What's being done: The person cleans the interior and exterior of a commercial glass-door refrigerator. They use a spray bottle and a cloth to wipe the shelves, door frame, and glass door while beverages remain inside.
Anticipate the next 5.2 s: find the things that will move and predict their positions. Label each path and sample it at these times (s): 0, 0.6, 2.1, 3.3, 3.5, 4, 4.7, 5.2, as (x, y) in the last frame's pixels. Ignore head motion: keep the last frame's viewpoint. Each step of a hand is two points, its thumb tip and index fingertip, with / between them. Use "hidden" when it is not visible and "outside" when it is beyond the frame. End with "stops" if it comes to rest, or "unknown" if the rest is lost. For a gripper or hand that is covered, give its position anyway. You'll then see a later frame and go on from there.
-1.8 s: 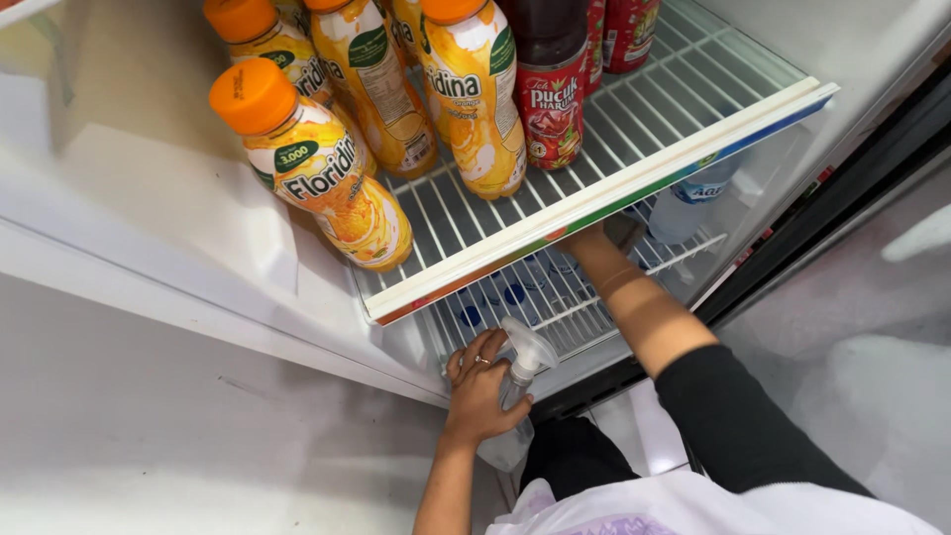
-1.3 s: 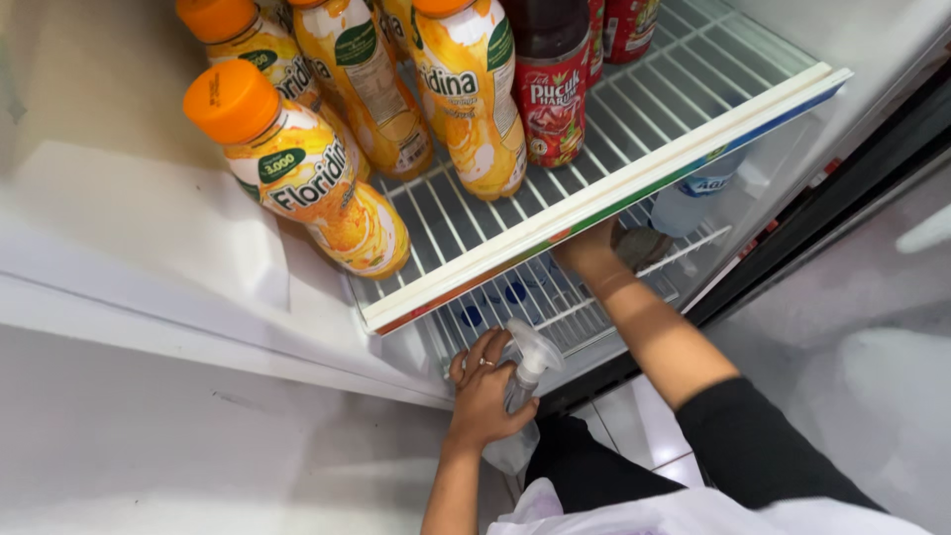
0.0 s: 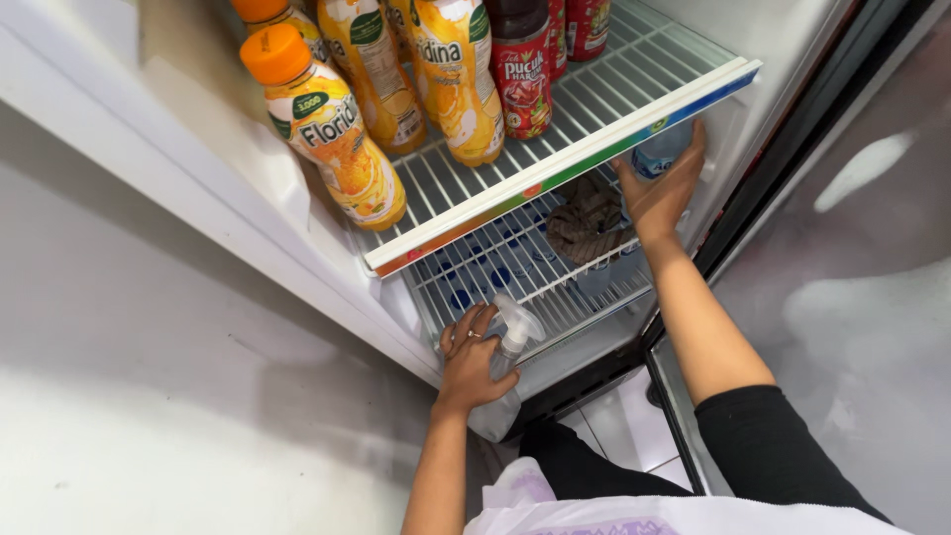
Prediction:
brown-grey cloth: (585, 221) (585, 221) (585, 221) (590, 229) (588, 225) (635, 209) (630, 215) (619, 204)
Aqua water bottle with blue cap: (661, 153) (539, 208) (421, 267) (441, 275) stops
right hand: (618, 155)/(696, 119) (525, 238)/(517, 191) (419, 297)/(424, 223) (545, 218)/(545, 208) (564, 216)/(557, 202) (572, 214)/(582, 195) (568, 200)/(574, 188) (586, 218)/(615, 208)

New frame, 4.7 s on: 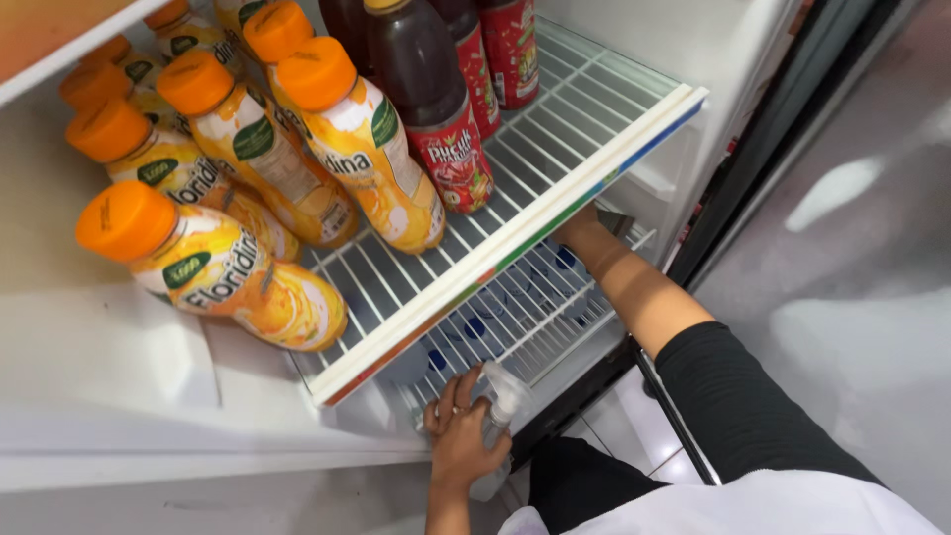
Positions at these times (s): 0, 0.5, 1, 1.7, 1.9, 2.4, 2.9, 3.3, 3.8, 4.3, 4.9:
brown-grey cloth: (612, 226) (595, 211) (649, 188) (625, 196) (619, 198) (631, 173) (665, 160) (656, 174) (668, 334) (587, 296) (614, 277)
right hand: (536, 208)/(540, 191) (560, 227)/(590, 209) (611, 207)/(610, 165) (560, 165)/(555, 153) (605, 200)/(597, 172) (602, 187)/(608, 174) (647, 177)/(643, 162) (644, 193)/(652, 167) (662, 291)/(667, 262) (575, 308)/(575, 282) (608, 269)/(610, 244)

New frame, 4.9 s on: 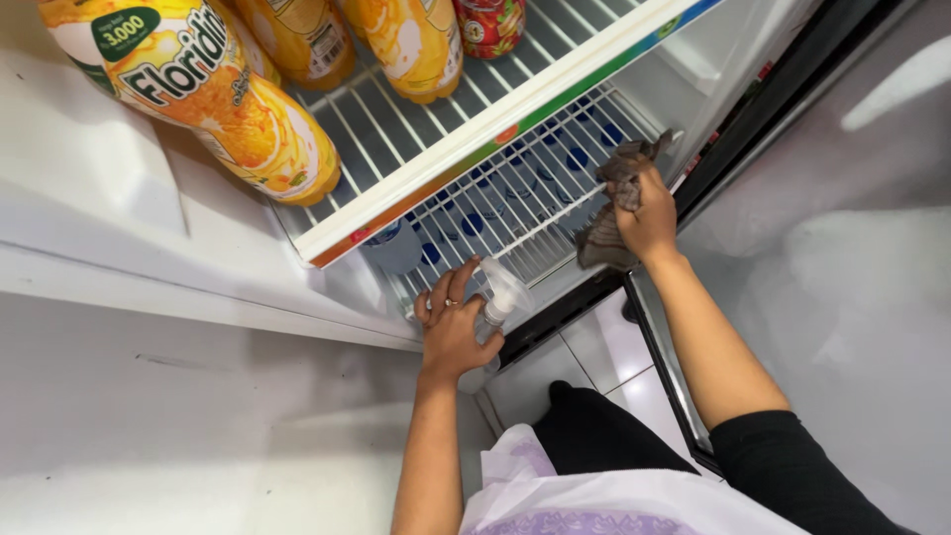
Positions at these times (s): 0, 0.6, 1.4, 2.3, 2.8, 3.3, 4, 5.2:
clear spray bottle: (489, 322) (453, 365) (398, 421) (387, 448) (382, 461) (388, 453) (394, 444) (405, 455)
brown-grey cloth: (617, 201) (613, 168) (440, 338) (394, 364) (347, 415) (301, 427) (403, 454) (594, 265)
left hand: (494, 339)/(485, 317) (463, 367)/(443, 365) (419, 415)/(406, 398) (399, 454)/(320, 395) (391, 463)/(386, 438) (397, 454)/(368, 407) (400, 444)/(379, 404) (421, 456)/(397, 410)
right hand: (612, 191)/(619, 164) (612, 176)/(619, 157) (430, 343)/(427, 329) (396, 364)/(397, 348) (334, 399)/(346, 373) (304, 416)/(295, 395) (383, 449)/(393, 433) (576, 270)/(595, 245)

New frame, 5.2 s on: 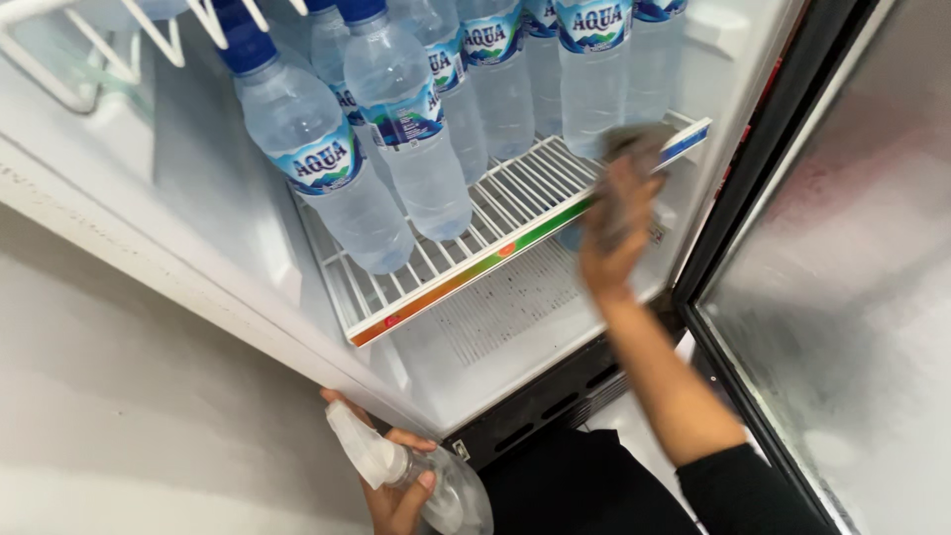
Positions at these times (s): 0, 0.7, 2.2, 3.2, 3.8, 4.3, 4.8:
brown-grey cloth: (624, 181) (530, 359) (450, 391) (435, 338) (493, 320) (558, 345) (559, 339)
left hand: (433, 473)/(403, 413) (420, 473)/(369, 415) (439, 469)/(401, 414) (444, 462)/(405, 415) (445, 452)/(347, 401) (437, 475)/(417, 436) (434, 474)/(426, 443)
right hand: (603, 192)/(621, 156) (514, 374)/(523, 325) (422, 372)/(405, 344) (403, 328)/(401, 319) (481, 285)/(469, 271) (533, 376)/(528, 345) (532, 350)/(534, 321)

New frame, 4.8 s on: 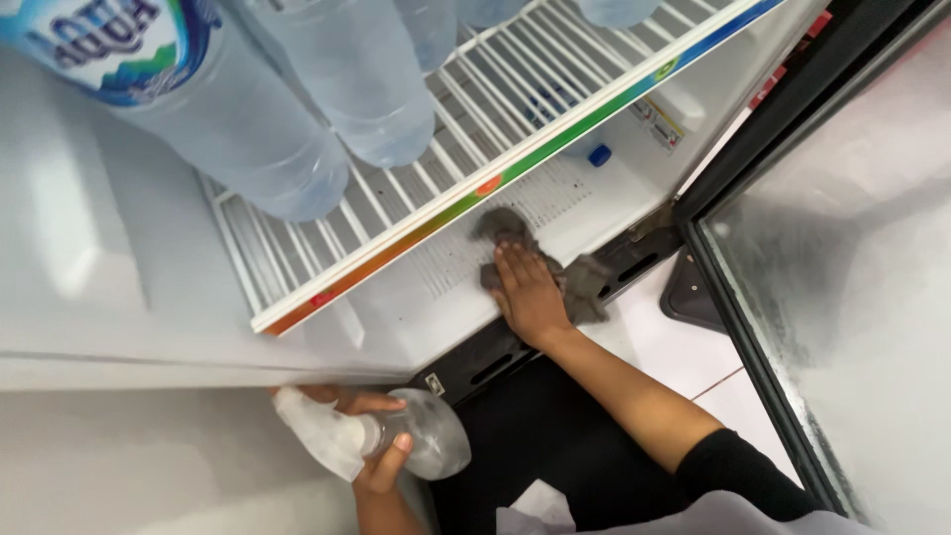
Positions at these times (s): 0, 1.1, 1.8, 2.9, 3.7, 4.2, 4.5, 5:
brown-grey cloth: (538, 267) (388, 335) (318, 387) (369, 300) (402, 326) (471, 254) (513, 268) (550, 228)
left hand: (404, 440)/(392, 406) (388, 442)/(366, 393) (396, 453)/(389, 409) (402, 445)/(385, 398) (403, 442)/(394, 403) (401, 437)/(363, 387) (402, 442)/(394, 404) (408, 438)/(398, 407)
right hand: (507, 280)/(509, 247) (427, 285)/(419, 267) (349, 313)/(331, 277) (343, 246)/(337, 230) (438, 357)/(410, 329) (507, 250)/(497, 231) (529, 299)/(520, 271) (547, 240)/(549, 216)

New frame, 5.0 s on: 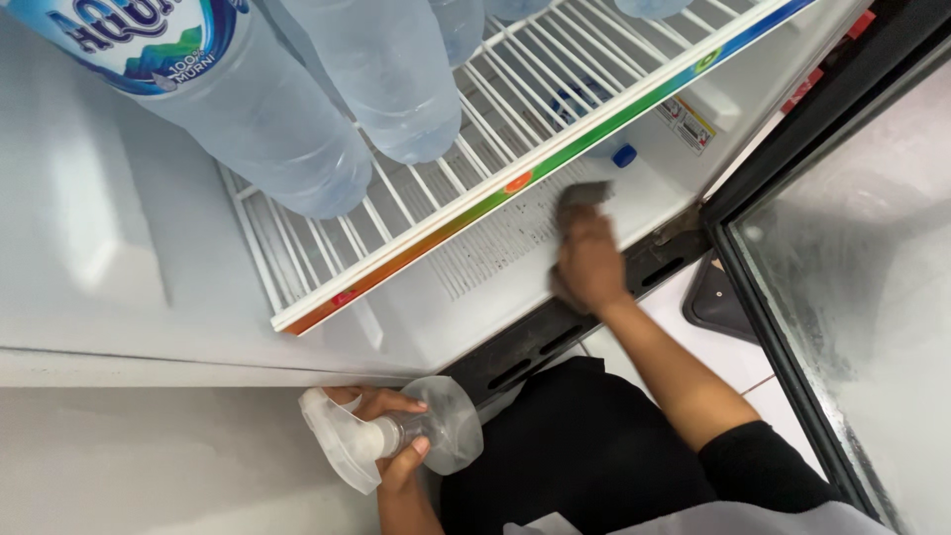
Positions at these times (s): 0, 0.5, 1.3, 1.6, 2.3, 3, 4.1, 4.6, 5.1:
clear spray bottle: (398, 432) (397, 429) (392, 432) (393, 433) (394, 437) (399, 423) (409, 415) (410, 420) (396, 415)
brown-grey cloth: (576, 238) (536, 309) (536, 309) (536, 309) (536, 309) (646, 205) (594, 160) (638, 188) (593, 173)
Aqua water bottle with blue cap: (590, 117) (592, 123) (522, 182) (473, 239) (401, 284) (533, 157) stops
left hand: (425, 445)/(416, 413) (423, 443)/(414, 407) (414, 447)/(409, 411) (415, 451)/(407, 411) (417, 451)/(376, 389) (423, 436)/(414, 405) (433, 427)/(405, 424) (437, 427)/(422, 397) (432, 423)/(408, 390)
right hand: (568, 246)/(571, 221) (609, 154)/(634, 141) (527, 225)/(549, 211) (487, 290)/(504, 269) (428, 332)/(439, 304) (597, 207)/(634, 164) (562, 129)/(567, 100) (598, 173)/(602, 146) (570, 146)/(571, 110)

